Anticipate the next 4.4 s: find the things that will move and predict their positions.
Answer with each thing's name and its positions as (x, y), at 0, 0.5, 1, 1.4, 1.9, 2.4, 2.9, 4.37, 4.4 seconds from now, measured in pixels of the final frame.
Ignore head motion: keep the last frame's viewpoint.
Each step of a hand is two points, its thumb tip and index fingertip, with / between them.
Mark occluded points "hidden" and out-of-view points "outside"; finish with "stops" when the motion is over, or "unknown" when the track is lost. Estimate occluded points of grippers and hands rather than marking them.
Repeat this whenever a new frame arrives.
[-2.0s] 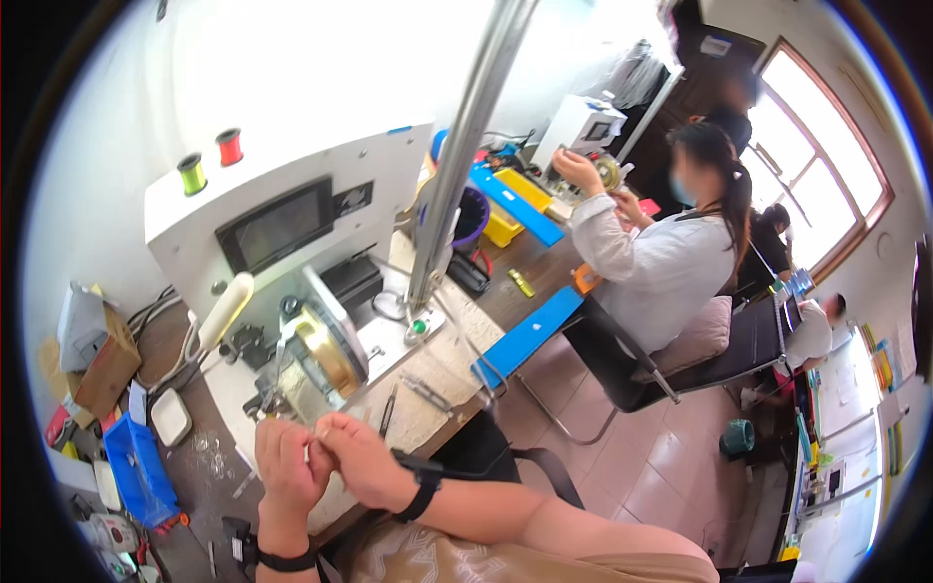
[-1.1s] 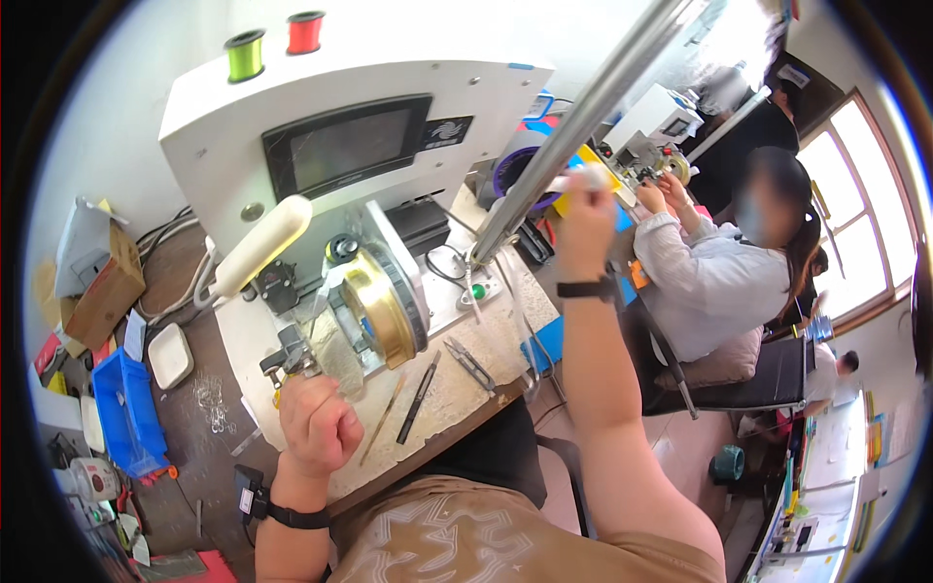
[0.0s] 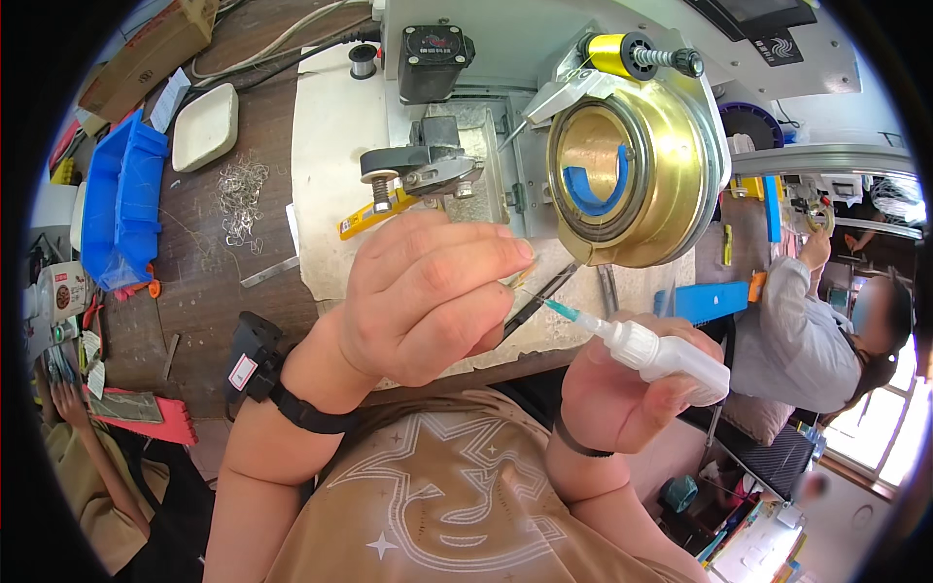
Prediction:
white glue bottle with needle tip: (659, 354) (655, 350) (655, 348) (702, 366) (818, 209) hidden hidden hidden hidden
black utility knife: (536, 302) (536, 302) (536, 302) (536, 302) (536, 302) (536, 302) (532, 302) (621, 367) (620, 368)
thin fishing line with hook: (532, 268) (533, 267) (533, 268) (540, 258) (471, 249) (468, 244) (506, 248) (517, 269) (516, 269)
left hand: (490, 287)/(493, 296) (490, 285)/(497, 293) (496, 284)/(495, 290) (489, 277)/(497, 287) (451, 262)/(457, 263) (455, 258)/(461, 258) (477, 274)/(479, 269) (491, 276)/(498, 282) (491, 276)/(498, 282)
right hand: (680, 404)/(695, 336) (663, 383)/(691, 345) (668, 385)/(681, 336) (718, 394)/(715, 350) (817, 192)/(806, 195) (733, 144)/(737, 145) (539, 325)/(533, 311) (542, 386)/(610, 331) (539, 384)/(606, 331)

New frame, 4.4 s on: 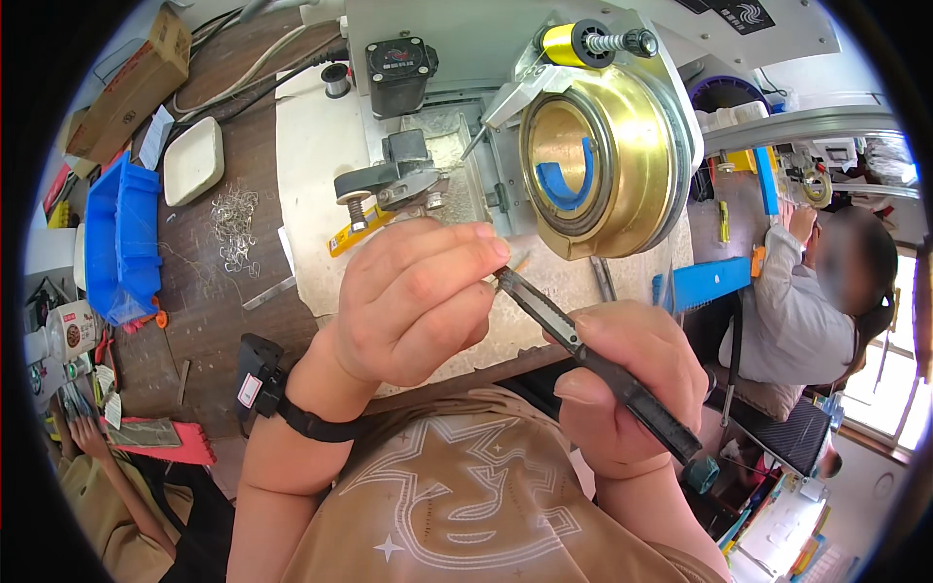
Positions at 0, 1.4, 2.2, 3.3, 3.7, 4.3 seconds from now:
black utility knife: (598, 363) (555, 313) (563, 300) stops
thin fishing line with hook: (499, 271) (485, 262) (391, 106) (578, 415) (605, 477) (616, 492)
left hand: (476, 280)/(481, 286) (455, 279)/(470, 284) (374, 112)/(369, 118) (522, 375)/(552, 408) (537, 450)/(581, 487) (589, 468)/(620, 496)
right hand: (527, 382)/(587, 326) (551, 333)/(544, 309) (660, 163)/(665, 144) (713, 363)/(724, 340) (639, 488)/(649, 473) (635, 495)/(643, 486)

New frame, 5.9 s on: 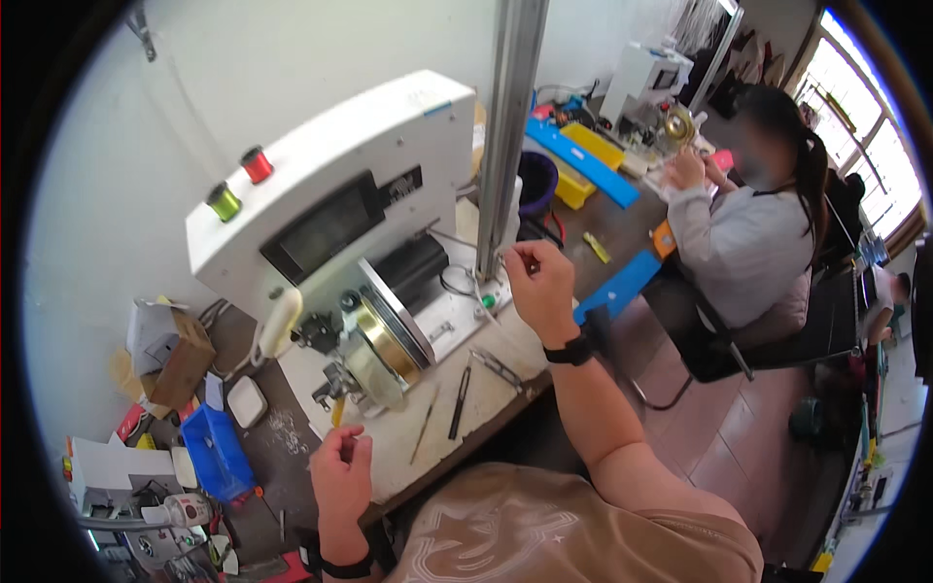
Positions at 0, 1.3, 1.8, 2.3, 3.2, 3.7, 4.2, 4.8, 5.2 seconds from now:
thin fishing line with hook: (364, 430) (339, 450) (381, 450) (383, 349) (344, 429) hidden hidden hidden hidden
left hand: (365, 439)/(361, 434) (331, 453)/(326, 472) (364, 449)/(355, 466) (389, 359)/(391, 337) (346, 434)/(353, 435) (370, 482)/(368, 478) (307, 453)/(305, 449) (310, 445)/(311, 437) (309, 447)/(309, 442)
right hand: (511, 251)/(515, 254) (481, 307)/(488, 317) (404, 449)/(392, 439) (416, 325)/(408, 321) (453, 322)/(443, 305) (388, 463)/(368, 453) (341, 475)/(319, 449) stops

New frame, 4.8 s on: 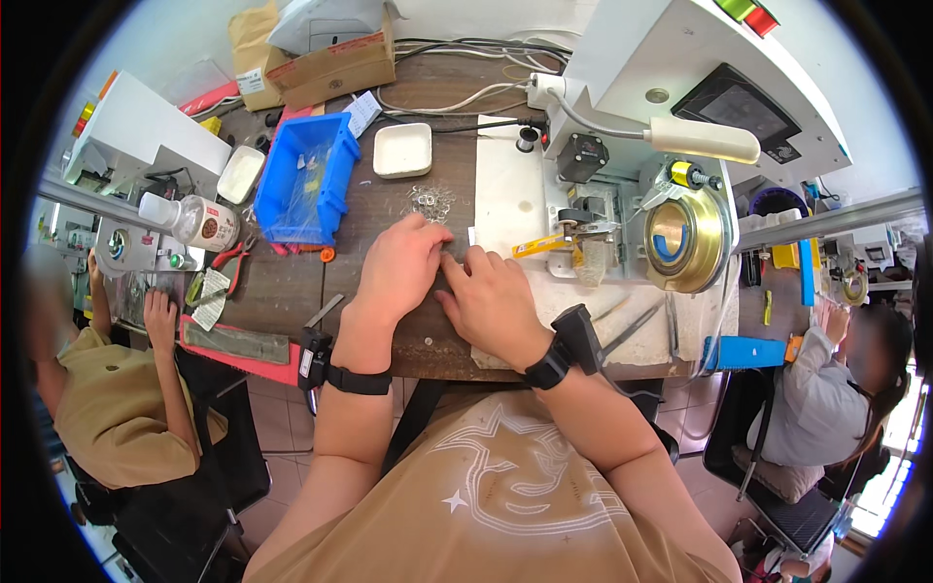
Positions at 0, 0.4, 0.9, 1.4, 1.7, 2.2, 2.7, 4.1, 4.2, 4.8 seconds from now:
small silver fishhook: hidden (441, 244) (517, 270) (583, 257) (595, 254) (602, 232) (598, 230) (597, 214) hidden hidden
left hand: (436, 245)/(443, 239) (433, 248)/(437, 243) (504, 275)/(504, 266) (570, 273)/(570, 256) (578, 260)/(576, 247) (574, 224)/(552, 221) (530, 195)/(525, 203) (532, 282)/(522, 242) (522, 280)/(516, 240) (552, 290)/(567, 263)
right hand: (448, 297)/(450, 263) (446, 295)/(446, 259) (523, 282)/(531, 276) (609, 270)/(604, 272) (625, 238)/(608, 240) (620, 226)/(606, 229) (612, 225)/(601, 227) (603, 221)/(595, 223) (601, 230)/(592, 231) (731, 313)/(727, 313)

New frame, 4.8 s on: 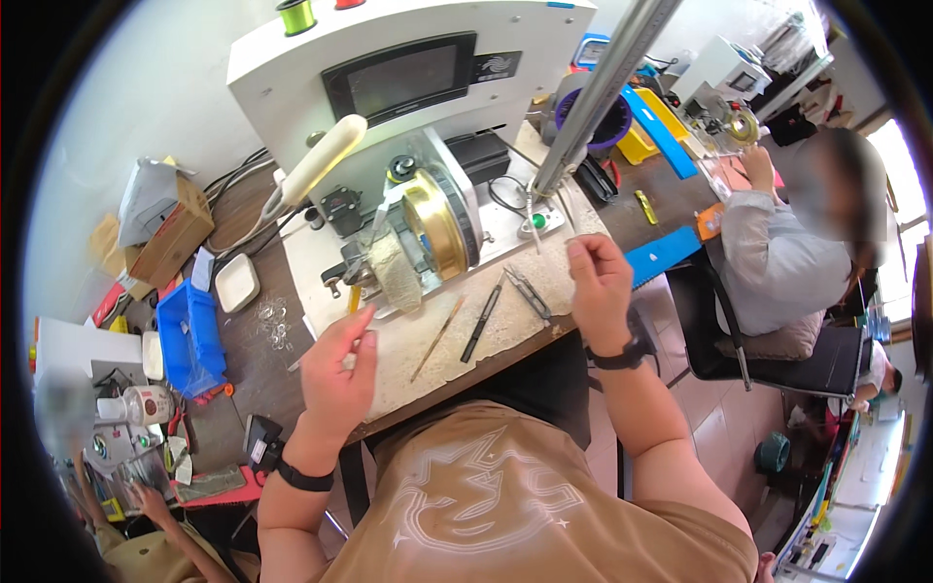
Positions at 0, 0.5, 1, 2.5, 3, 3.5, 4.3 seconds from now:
left hand: (367, 336)/(367, 307) (401, 296)/(395, 289) (306, 278)/(301, 289) (343, 256)/(342, 264) (376, 286)/(373, 283) (347, 268)/(340, 268) (355, 251)/(350, 247)
right hand: (571, 245)/(569, 247) (549, 272)/(550, 272) (547, 275)/(548, 276) (383, 304)/(382, 302) (384, 252)/(375, 261) (387, 273)/(385, 283) (380, 250)/(376, 246)

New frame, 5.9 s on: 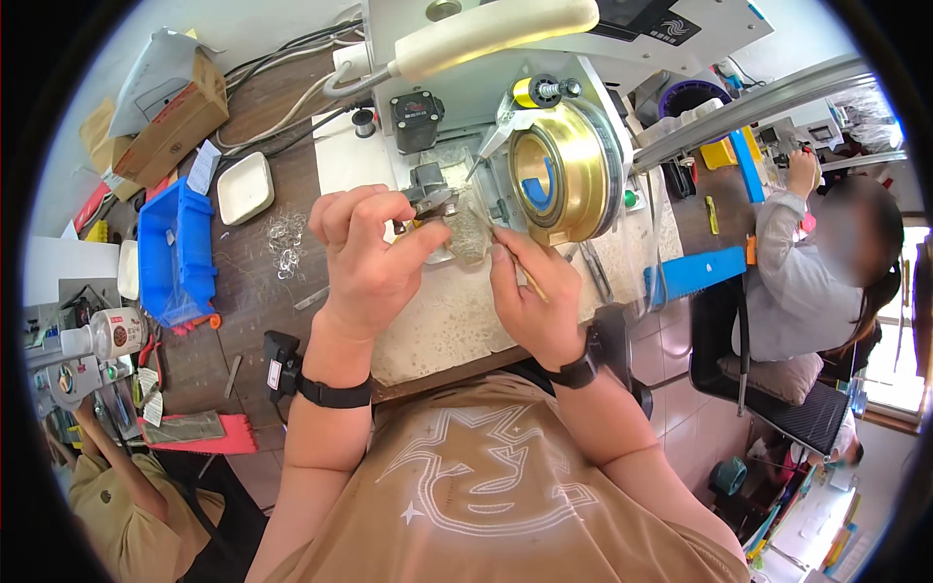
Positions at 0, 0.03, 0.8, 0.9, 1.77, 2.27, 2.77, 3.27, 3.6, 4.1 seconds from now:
thin wooden brush: (515, 259) (513, 258) (501, 256) (506, 260) (532, 282) (491, 318) stops
metal thread snips: (596, 271) (596, 271) (596, 271) (596, 271) (596, 271) (596, 271) (596, 263) (623, 268) stops
right hand: (500, 255)/(500, 233) (497, 253)/(498, 230) (490, 253)/(490, 228) (495, 262)/(494, 241) (520, 282)/(519, 256) (540, 306)/(537, 286) (601, 280)/(610, 273) (613, 278)/(615, 276) stops

